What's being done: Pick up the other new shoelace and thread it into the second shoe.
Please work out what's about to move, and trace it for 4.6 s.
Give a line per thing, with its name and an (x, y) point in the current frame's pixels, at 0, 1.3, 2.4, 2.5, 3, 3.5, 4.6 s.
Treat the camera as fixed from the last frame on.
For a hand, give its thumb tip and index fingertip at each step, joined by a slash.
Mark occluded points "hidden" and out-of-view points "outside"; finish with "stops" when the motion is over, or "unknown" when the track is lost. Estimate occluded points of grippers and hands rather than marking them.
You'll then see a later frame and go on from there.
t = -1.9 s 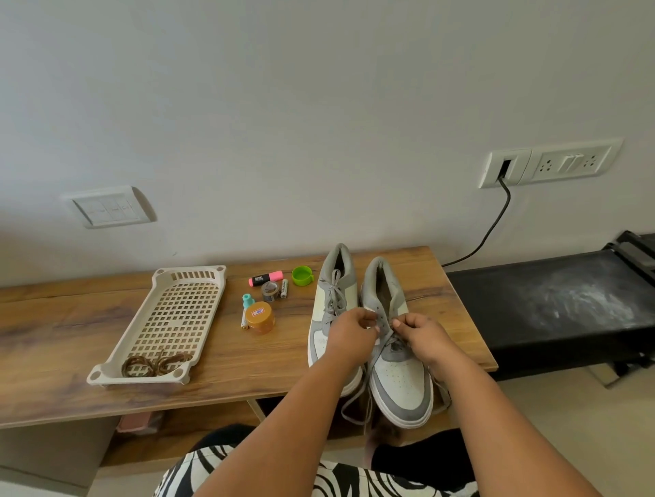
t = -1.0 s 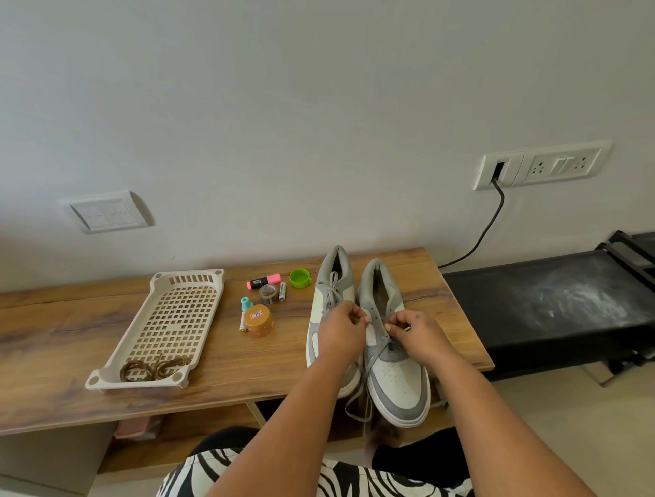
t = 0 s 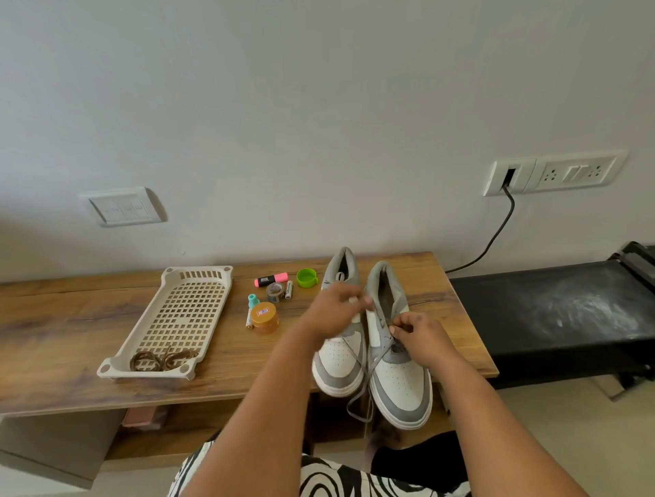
grey shoelace: (377, 342) (384, 337) (382, 340) (380, 339) (392, 341) (370, 335) (385, 341)
left hand: (373, 299)/(376, 309) (373, 301)/(361, 306) (363, 316)/(354, 323) (355, 313)/(344, 311) (386, 348)/(383, 356) (360, 294)/(367, 309) (380, 323)/(377, 344)
right hand: (391, 326)/(387, 325) (410, 329)/(384, 314) (402, 335)/(388, 321) (407, 333)/(387, 313) (415, 339)/(391, 314) (384, 325)/(389, 334) (392, 341)/(395, 314)

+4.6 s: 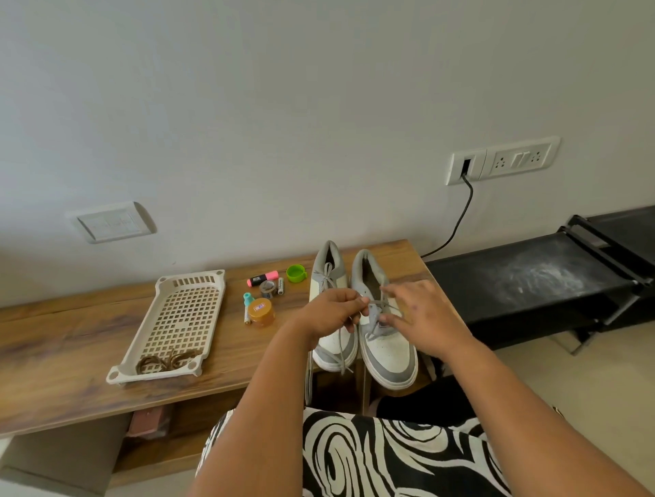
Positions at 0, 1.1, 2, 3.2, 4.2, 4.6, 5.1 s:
grey shoelace: (372, 313) (381, 318) (388, 315) stops
left hand: (367, 298)/(366, 315) (357, 288)/(367, 280) (379, 295)/(378, 296) (377, 300)/(382, 297) (373, 302)/(383, 299) (373, 302)/(383, 299) (367, 306)/(384, 300)
right hand: (379, 312)/(379, 290) (381, 297)/(388, 293) (388, 293)/(385, 292) (389, 295)/(390, 301) (401, 296)/(403, 294) (386, 303)/(393, 303) (393, 297)/(393, 297)

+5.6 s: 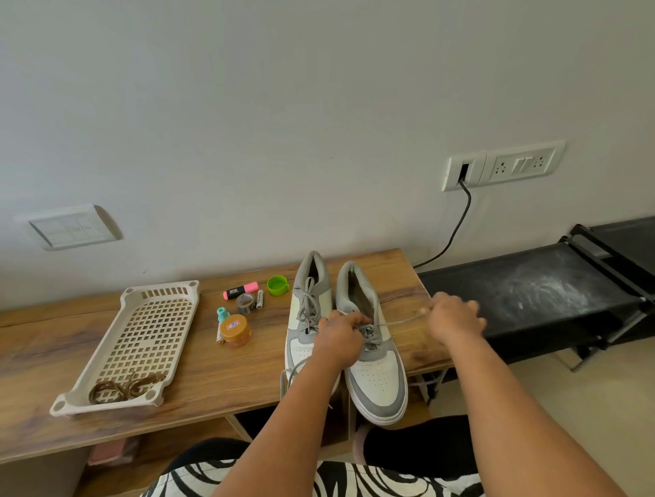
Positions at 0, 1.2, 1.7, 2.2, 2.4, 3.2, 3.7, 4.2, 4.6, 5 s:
left hand: (349, 329)/(370, 320) (354, 319)/(359, 307) (359, 322)/(361, 307) (372, 316)/(367, 318) (367, 318)/(362, 318) (367, 320)/(366, 320) (368, 320)/(367, 319) (368, 320)/(367, 315) (369, 321)/(368, 313) (374, 304)/(375, 309)
right hand: (421, 307)/(430, 304) (421, 302)/(433, 294) (392, 322)/(398, 324) (381, 320)/(386, 330) (380, 329)/(382, 327) (379, 320)/(377, 321) (375, 325)/(380, 332) (378, 324)/(376, 322) (376, 320)/(377, 321) (411, 289)/(402, 294)

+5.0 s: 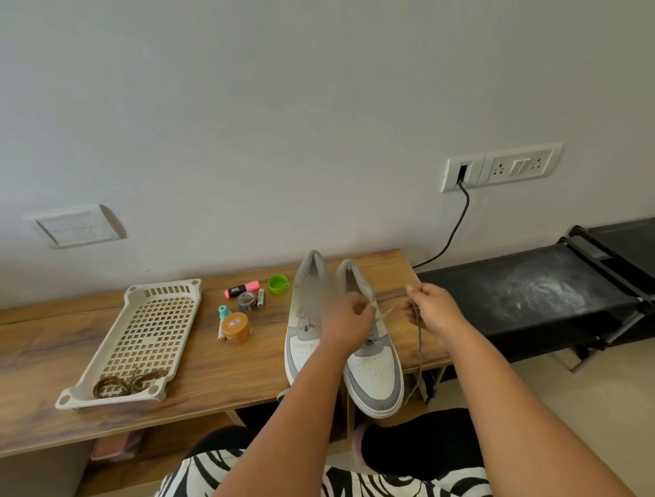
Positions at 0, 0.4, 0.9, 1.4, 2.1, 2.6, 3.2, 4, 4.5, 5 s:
grey shoelace: (387, 316) (382, 312) (366, 313) (363, 312) (363, 317) (359, 321) (360, 322) (357, 325) (357, 324) (360, 329)
left hand: (372, 302)/(373, 307) (387, 321)/(375, 313) (334, 301)/(334, 323) (337, 298)/(343, 316) (338, 311)/(343, 322) (352, 303)/(345, 309) (342, 315)/(354, 299) (352, 312)/(347, 317) (346, 310)/(345, 312) (348, 306)/(355, 309)
right hand: (408, 287)/(400, 292) (389, 305)/(382, 279) (408, 293)/(416, 284) (387, 280)/(383, 290) (392, 293)/(394, 295) (354, 310)/(347, 306) (363, 310)/(365, 317) (357, 310)/(354, 308) (358, 311)/(355, 312) (347, 307)/(348, 299)

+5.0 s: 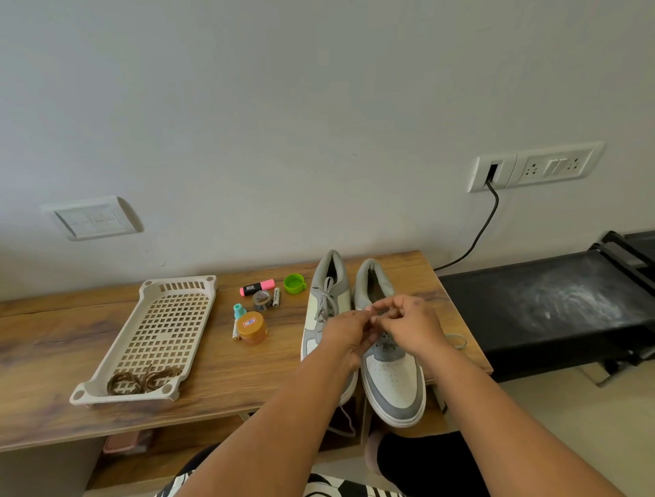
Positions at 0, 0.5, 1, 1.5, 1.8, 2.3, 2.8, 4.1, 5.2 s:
grey shoelace: (383, 336) (376, 330) (376, 331) (379, 333) (377, 330) (377, 329) (390, 325) stops
left hand: (370, 311)/(377, 314) (362, 319)/(366, 315) (368, 317)/(370, 317) (374, 319)/(376, 319) (367, 318)/(369, 310) (365, 319)/(366, 312) (365, 322)/(378, 311) (363, 334)/(376, 313) (388, 341)/(373, 344)
right hand: (369, 313)/(371, 304) (384, 318)/(376, 311) (383, 318)/(376, 314) (382, 319)/(374, 303) (380, 317)/(374, 319) (379, 321)/(374, 324) (453, 283)/(453, 284) (379, 317)/(381, 313) (415, 292)/(429, 280)

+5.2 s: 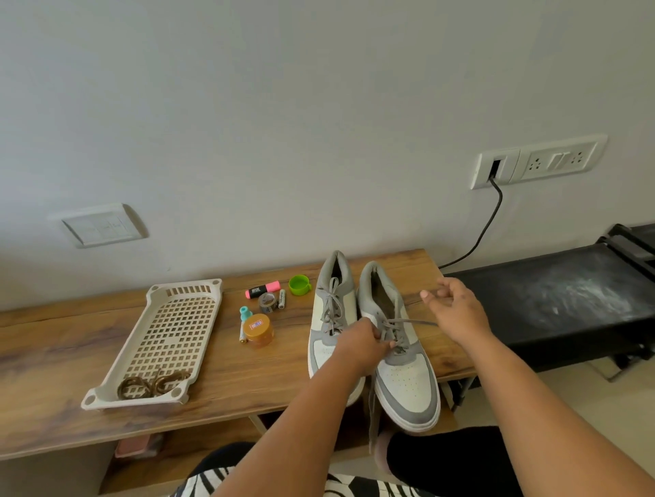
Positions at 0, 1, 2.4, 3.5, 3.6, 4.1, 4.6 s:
grey shoelace: (394, 326) (395, 338) (411, 333) (404, 327) stops
left hand: (395, 340)/(380, 343) (382, 302)/(389, 330) (405, 320)/(389, 317) (395, 328)/(390, 312) (394, 316)/(389, 317) (389, 312)/(387, 314) (367, 276)/(371, 283)
right hand: (421, 291)/(434, 278) (393, 326)/(389, 333) (413, 330)/(418, 337) (406, 315)/(404, 315) (405, 316)/(402, 319) (401, 324)/(397, 317) (425, 323)/(393, 293)

